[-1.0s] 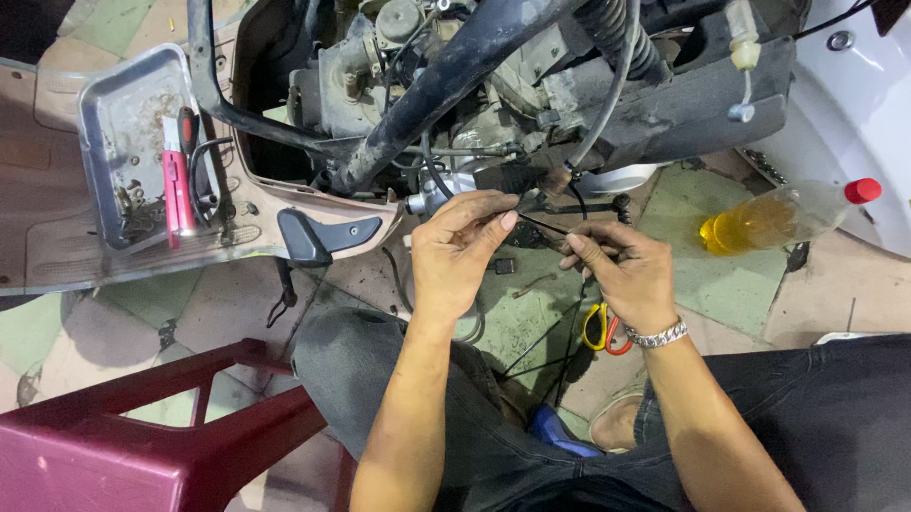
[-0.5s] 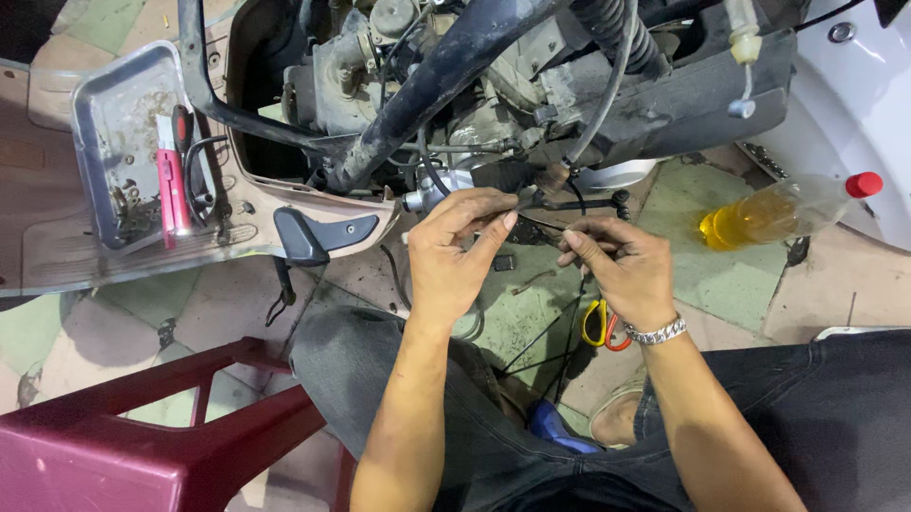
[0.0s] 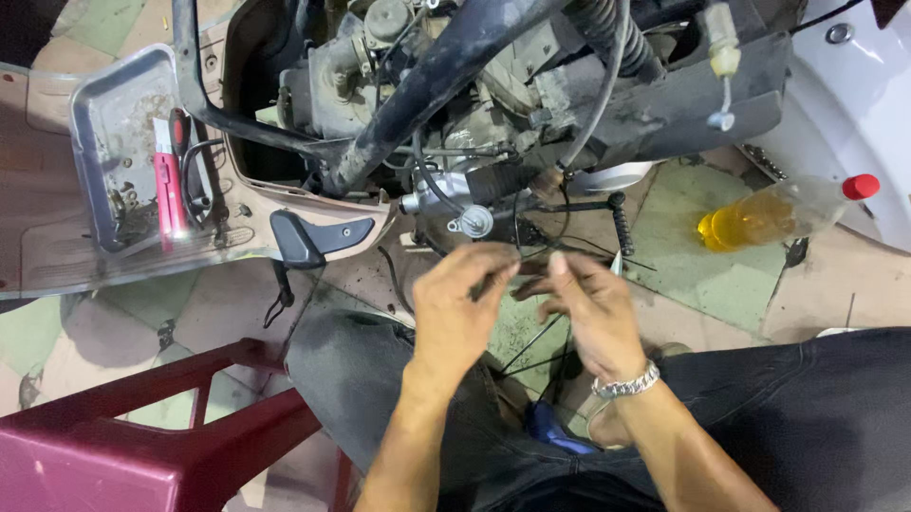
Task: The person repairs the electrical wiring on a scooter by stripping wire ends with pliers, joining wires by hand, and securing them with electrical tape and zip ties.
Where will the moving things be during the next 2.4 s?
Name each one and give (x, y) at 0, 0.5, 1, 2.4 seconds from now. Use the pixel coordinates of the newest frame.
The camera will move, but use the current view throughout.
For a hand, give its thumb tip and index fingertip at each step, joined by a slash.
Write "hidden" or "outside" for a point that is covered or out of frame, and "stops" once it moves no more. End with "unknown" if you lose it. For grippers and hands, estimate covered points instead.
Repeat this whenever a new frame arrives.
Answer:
black zip tie: (532, 259) (515, 278) (552, 296) (605, 330)
left hand: (511, 270)/(513, 253) (520, 290)/(516, 278) (549, 325)/(540, 312) (613, 438)/(607, 406)
right hand: (558, 259)/(544, 255) (542, 275)/(530, 272) (549, 253)/(535, 260) (552, 227)/(532, 232)

